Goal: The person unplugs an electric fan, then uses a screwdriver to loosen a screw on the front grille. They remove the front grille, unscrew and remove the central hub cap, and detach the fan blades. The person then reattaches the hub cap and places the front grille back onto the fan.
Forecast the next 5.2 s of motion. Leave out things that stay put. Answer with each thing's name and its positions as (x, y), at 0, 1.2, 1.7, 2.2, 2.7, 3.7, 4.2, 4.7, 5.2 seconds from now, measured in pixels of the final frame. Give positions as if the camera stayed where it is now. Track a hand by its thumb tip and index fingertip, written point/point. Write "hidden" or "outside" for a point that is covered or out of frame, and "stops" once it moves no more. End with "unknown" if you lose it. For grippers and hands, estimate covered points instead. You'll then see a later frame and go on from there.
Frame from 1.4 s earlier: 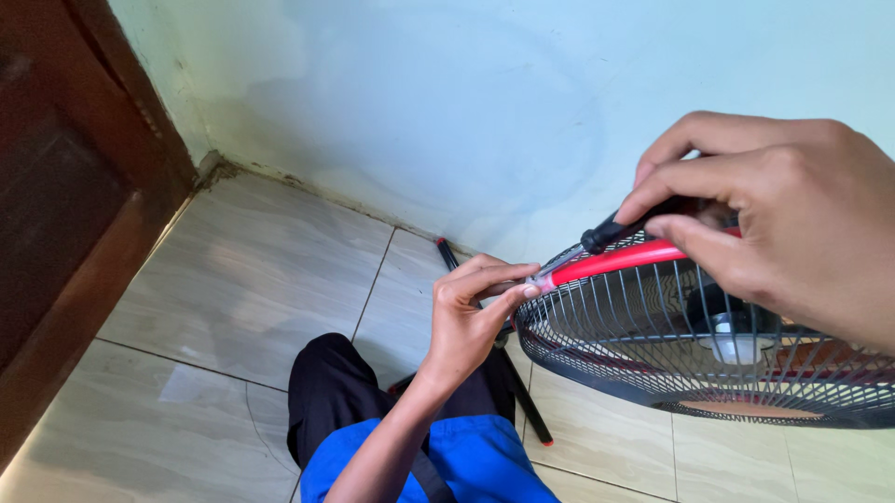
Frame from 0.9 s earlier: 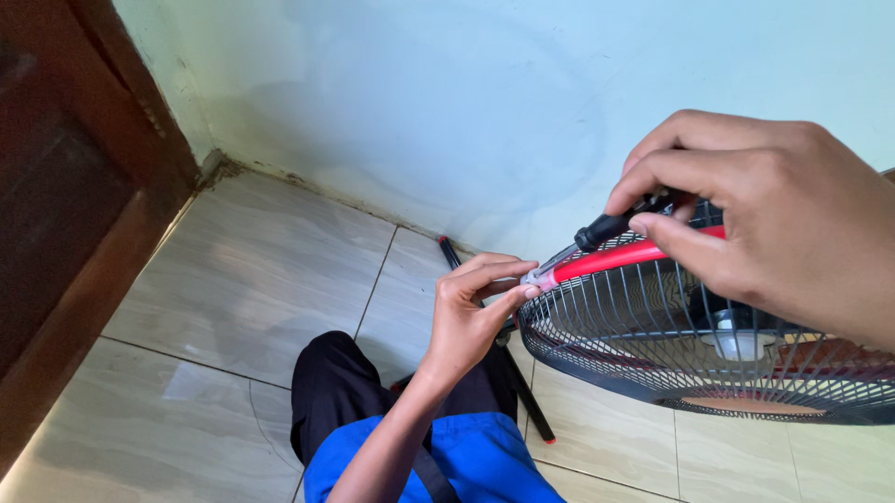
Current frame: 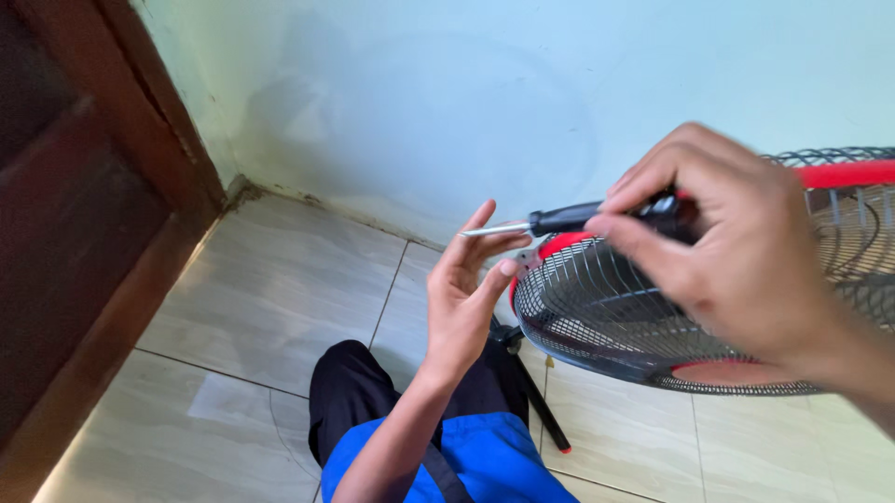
black-handled screwdriver: (576, 218) (682, 128) (669, 118) (647, 116) (395, 210) (321, 337) (318, 344) hidden hidden
left hand: (518, 259)/(490, 200) (789, 126)/(776, 59) (739, 101)/(734, 80) (714, 100)/(720, 57) (427, 216)/(413, 131) (324, 332)/(322, 327) (329, 334)/(323, 326) (334, 239)/(337, 218) outside
right hand: (598, 228)/(623, 211) outside outside outside (389, 281)/(409, 170) (324, 312)/(313, 321) (338, 313)/(338, 318) (379, 347)/(374, 309) outside

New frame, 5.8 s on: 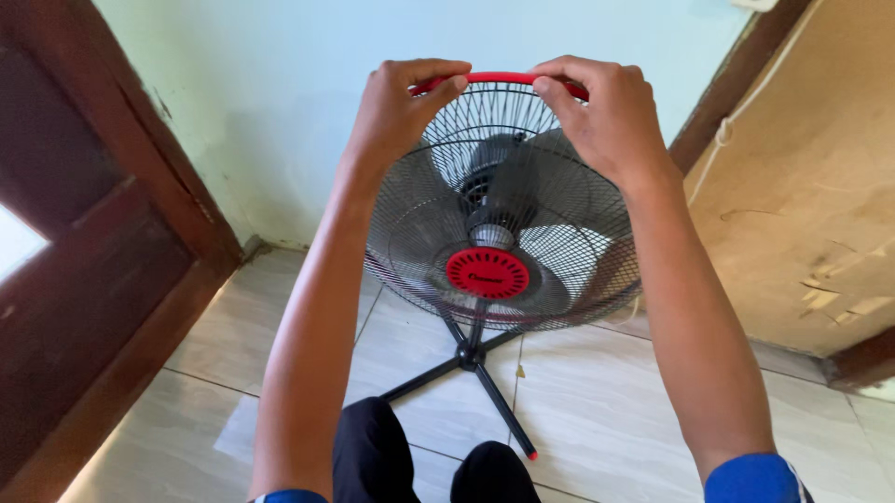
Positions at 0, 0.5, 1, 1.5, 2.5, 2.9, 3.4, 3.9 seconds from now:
left hand: (462, 83)/(462, 70) (440, 67)/(444, 70) (435, 82)/(440, 80) (365, 100)/(379, 97) (356, 105)/(379, 108) (335, 119)/(365, 119) (329, 135)/(361, 144) (330, 156)/(357, 166)
right hand: (537, 86)/(537, 81) (513, 67)/(524, 66) (512, 83)/(516, 79) (520, 82)/(518, 76) (533, 81)/(535, 80) (541, 78)/(541, 75) (545, 75)/(542, 71) (548, 85)/(543, 75)

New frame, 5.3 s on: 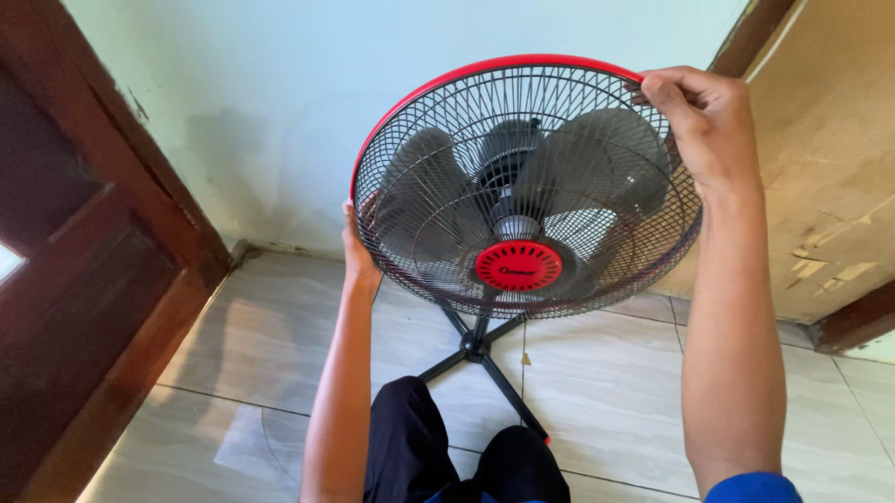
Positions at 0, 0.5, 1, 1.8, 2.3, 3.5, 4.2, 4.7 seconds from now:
left hand: (346, 205)/(379, 192) (335, 208)/(374, 195) (334, 208)/(363, 195) (331, 213)/(361, 198) (330, 213)/(357, 196) (330, 212)/(359, 195) (335, 210)/(372, 196) (342, 210)/(379, 197)
right hand: (650, 85)/(643, 83) (694, 121)/(667, 123) (702, 156)/(670, 151) (694, 197)/(658, 182) (678, 220)/(637, 209) (617, 264)/(593, 249) (599, 273)/(576, 255) (602, 267)/(578, 247)

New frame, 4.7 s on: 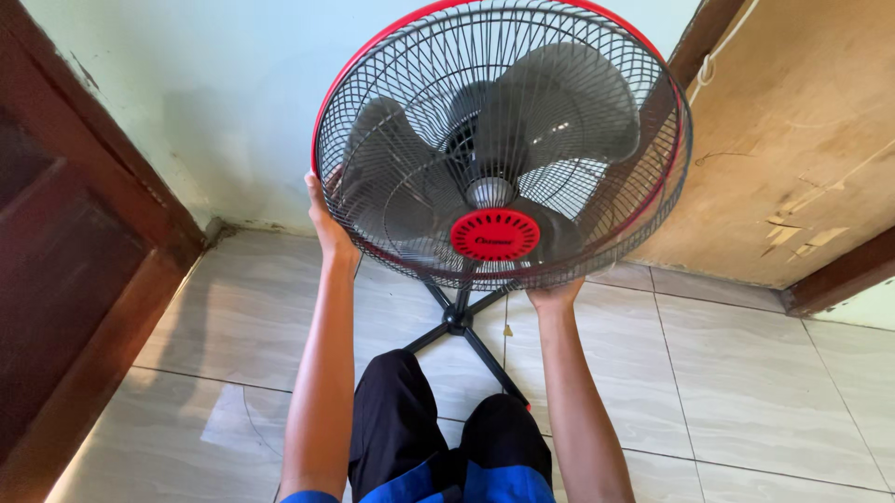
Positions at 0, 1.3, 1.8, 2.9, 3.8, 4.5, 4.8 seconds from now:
front wire grille with red badge: (495, 221) (563, 242) outside outside outside outside outside
left hand: (305, 178)/(347, 164) (425, 241)/(385, 205) (719, 302)/(691, 255) (839, 488)/(811, 465) (837, 496)/(807, 454) (847, 456)/(820, 433) (791, 393)/(772, 380)
right hand: (577, 237)/(554, 216) (637, 279)/(618, 258) outside outside outside outside (883, 406)/(886, 421)

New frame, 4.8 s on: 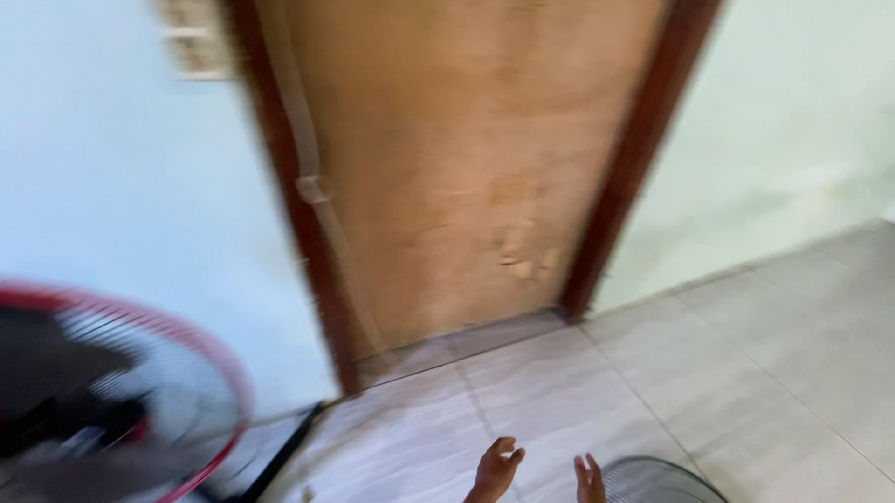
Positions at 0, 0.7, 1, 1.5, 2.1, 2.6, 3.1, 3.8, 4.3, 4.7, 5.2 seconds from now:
silver-white hub cap: (97, 417) (97, 417) (97, 417) (97, 417) (97, 417) (97, 417) (96, 407) (116, 394) (108, 409) (103, 414) (108, 417)
dark three-blade fan propeller: (35, 405) (35, 405) (35, 405) (35, 405) (35, 405) (35, 405) (44, 418) (64, 402) (59, 414) (60, 417) (67, 415)
left hand: (523, 447)/(513, 436) outside outside outside outside outside outside outside outside outside outside
right hand: (573, 428)/(590, 426) outside outside outside outside outside outside outside outside outside outside

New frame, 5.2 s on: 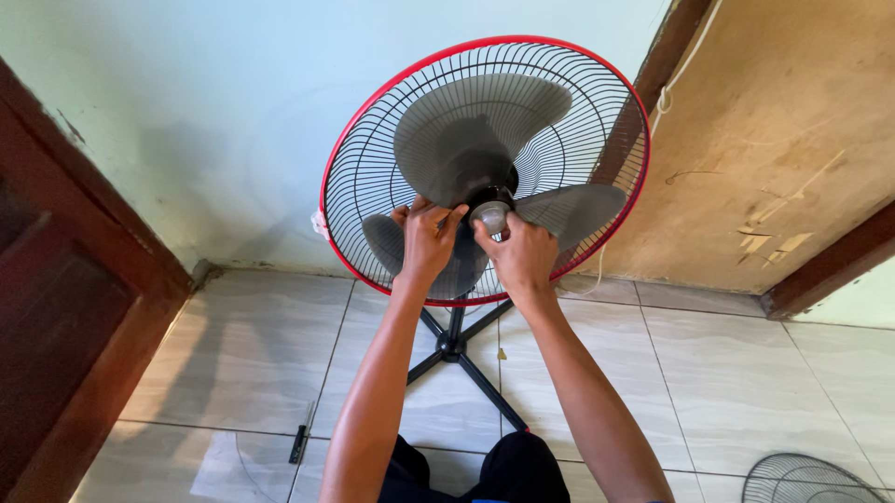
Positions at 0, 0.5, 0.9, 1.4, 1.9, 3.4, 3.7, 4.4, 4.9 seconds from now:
right hand: (475, 223)/(504, 236) (475, 227)/(505, 230) (477, 221)/(503, 237) (476, 221)/(499, 234) (495, 212)/(482, 248) (479, 222)/(502, 253) (515, 215)/(485, 240) (491, 235)/(506, 219) (498, 236)/(476, 223)

